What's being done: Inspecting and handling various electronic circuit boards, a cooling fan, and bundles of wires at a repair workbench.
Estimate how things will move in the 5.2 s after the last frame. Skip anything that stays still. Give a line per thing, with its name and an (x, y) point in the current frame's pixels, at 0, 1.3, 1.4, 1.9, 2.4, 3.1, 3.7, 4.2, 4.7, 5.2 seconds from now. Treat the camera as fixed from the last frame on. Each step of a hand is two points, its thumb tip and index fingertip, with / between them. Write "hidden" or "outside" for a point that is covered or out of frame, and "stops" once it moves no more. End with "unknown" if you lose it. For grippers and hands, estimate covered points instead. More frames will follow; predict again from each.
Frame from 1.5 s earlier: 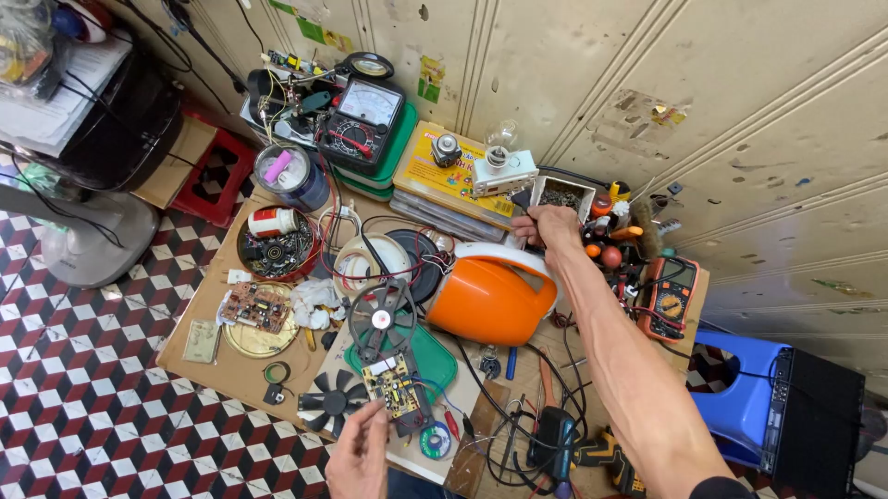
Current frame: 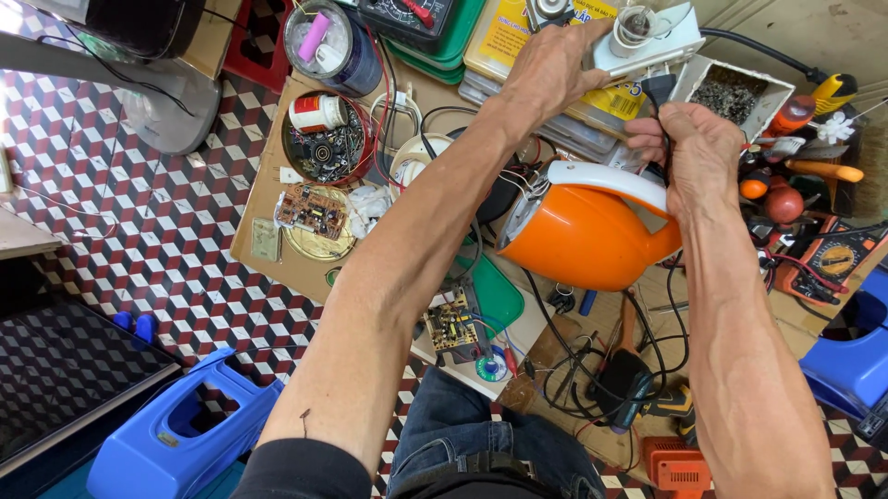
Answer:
black power plug with cord: (658, 89) (660, 79) (658, 79) (648, 84) (649, 82) (652, 77) (654, 108) (774, 204) (625, 327) hidden
left hand: (605, 77)/(613, 18) (602, 74)/(618, 13) (602, 73)/(616, 15) (588, 77)/(594, 41) (591, 84)/(599, 37) (595, 75)/(600, 33) (601, 75)/(604, 26) (560, 83)/(548, 9) (423, 391)/(444, 391) (494, 386)/(493, 365)
right hand: (668, 105)/(656, 112) (664, 82)/(653, 104) (663, 87)/(648, 106) (651, 87)/(637, 103) (650, 84)/(642, 107) (652, 87)/(638, 92) (654, 116)/(646, 102) (755, 228)/(786, 185) (629, 345)/(639, 319) (509, 361)/(519, 363)

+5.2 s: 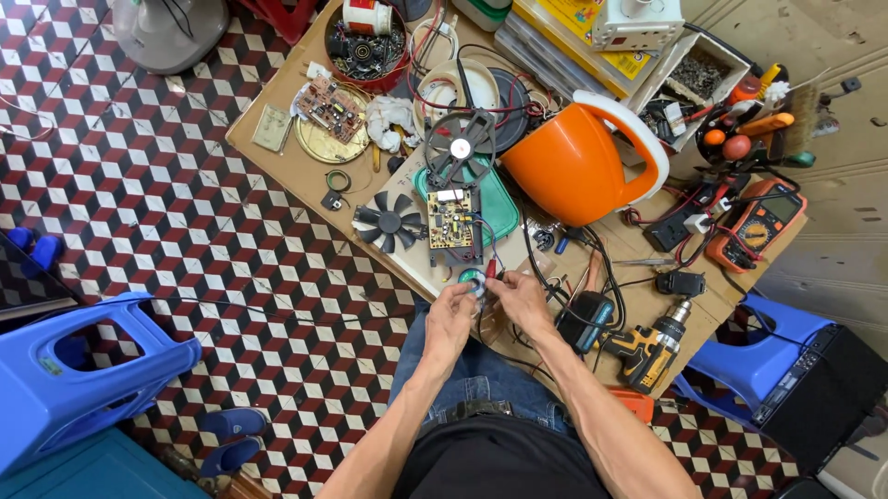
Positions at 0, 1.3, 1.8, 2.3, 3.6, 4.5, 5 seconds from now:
yellow circuit board with attached cooling fan: (452, 208) (452, 208) (452, 208) (452, 208) (457, 222) (454, 238) (453, 228)
red alligator clip lead: (491, 270) (505, 285) (516, 275) (516, 275) (516, 275) hidden hidden
left hand: (472, 298)/(470, 288) (502, 290)/(501, 297) (508, 311)/(493, 297) (427, 271)/(416, 257) (469, 191)/(479, 180) (493, 220)/(494, 214) (478, 204)/(471, 203)
right hand: (487, 282)/(493, 292) (510, 312)/(519, 328) (561, 295)/(574, 290) (492, 260)/(497, 247) (533, 225)/(535, 219) (492, 253)/(493, 251) (506, 240)/(502, 236)

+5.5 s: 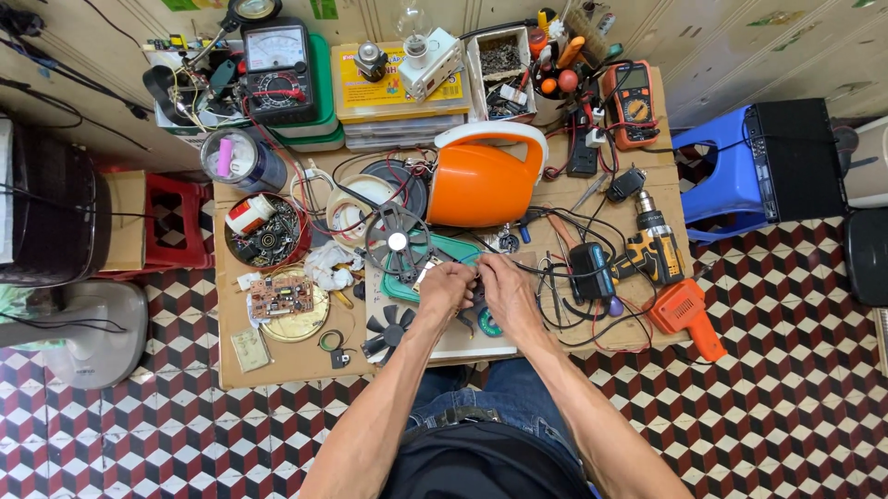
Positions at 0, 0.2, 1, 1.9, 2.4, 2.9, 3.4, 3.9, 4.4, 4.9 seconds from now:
yellow circuit board with attached cooling fan: (423, 269) (427, 267) (418, 275) (418, 264) (416, 270) (417, 264) (417, 262) (451, 293) (440, 283) (432, 234)
left hand: (472, 267)/(473, 278) (468, 271)/(468, 275) (464, 289)/(457, 281) (455, 277)/(441, 267) (463, 284)/(455, 258) (465, 273)/(460, 265) (464, 270)/(457, 266) (469, 253)/(465, 243) (472, 255)/(463, 244) (407, 195)/(407, 185)
right hand: (485, 267)/(482, 261) (476, 264)/(469, 253) (469, 273)/(456, 270) (464, 274)/(460, 276) (473, 275)/(477, 273) (479, 271)/(480, 273) (500, 273)/(501, 269) (491, 295)/(495, 298) (481, 282)/(488, 284) (454, 194)/(445, 187)

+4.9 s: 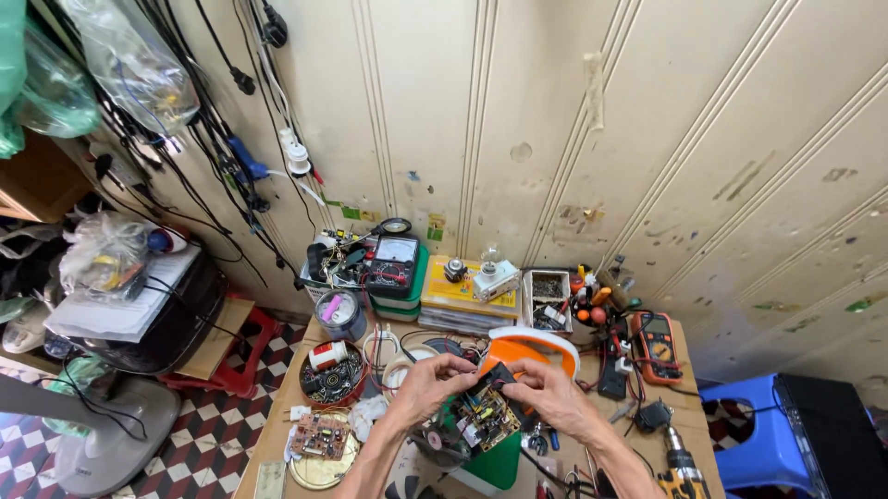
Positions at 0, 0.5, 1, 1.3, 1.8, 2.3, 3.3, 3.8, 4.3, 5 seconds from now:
yellow circuit board with attached cooling fan: (479, 419) (478, 405) (483, 362) (466, 326) (352, 262) (412, 115) outside outside outside outside
bundle of colored wire tubing: hidden hidden hidden hidden outside outside outside (309, 112) (334, 145) (346, 145)
left hand: (472, 378)/(471, 371) (460, 361)/(464, 359) (443, 336)/(446, 329) (414, 300)/(419, 295) (323, 214)/(327, 202) (343, 72)/(348, 41) outside (339, 133)/(331, 129) (357, 159)/(352, 154) (370, 161)/(365, 161)
right hand: (507, 389)/(501, 381) (515, 363)/(504, 350) (541, 361)/(506, 340) (473, 363)/(474, 332) (382, 300)/(387, 282) (415, 153)/(427, 136) (548, 19)/(560, 7) outside outside outside

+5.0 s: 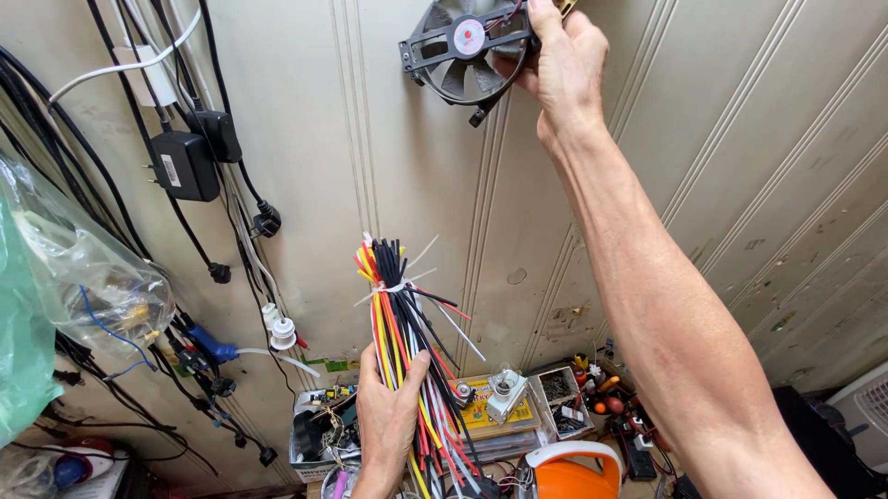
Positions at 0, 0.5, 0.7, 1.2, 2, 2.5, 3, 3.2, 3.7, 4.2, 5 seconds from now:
yellow circuit board with attached cooling fan: (479, 33) (507, 31) (507, 31) (507, 31) hidden hidden hidden hidden hidden hidden hidden
bundle of colored wire tubing: (409, 360) (432, 268) (476, 159) outside hidden hidden hidden hidden hidden hidden hidden
left hand: (422, 353)/(401, 346) (439, 275)/(432, 253) (478, 179)/(463, 147) outside (420, 478)/(425, 464) outside outside outside outside outside outside
right hand: outside/(528, 20) (500, 232)/(501, 202) (490, 245)/(500, 194) outside outside outside outside outside outside outside outside

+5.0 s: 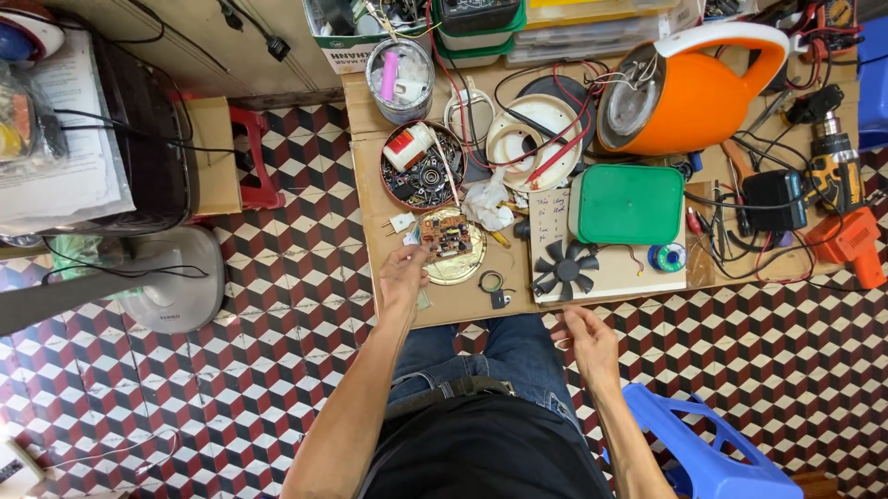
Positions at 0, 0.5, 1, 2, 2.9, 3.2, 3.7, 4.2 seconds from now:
brown circuit board with wires: (447, 237) (436, 248) (522, 253) (780, 164) (816, 168) (847, 177) outside outside
left hand: (424, 248)/(415, 247) (416, 267)/(418, 265) (477, 282)/(485, 276) (672, 189)/(662, 173) (686, 184)/(712, 152) (799, 196)/(744, 143) outside/(818, 145) (877, 223)/(821, 170)
right hand: (570, 312)/(562, 310) (530, 292)/(519, 305) (556, 243)/(546, 208) (752, 172)/(707, 153) (771, 160)/(718, 148) (772, 169)/(716, 144) (761, 171)/(713, 153) (785, 176)/(712, 151)

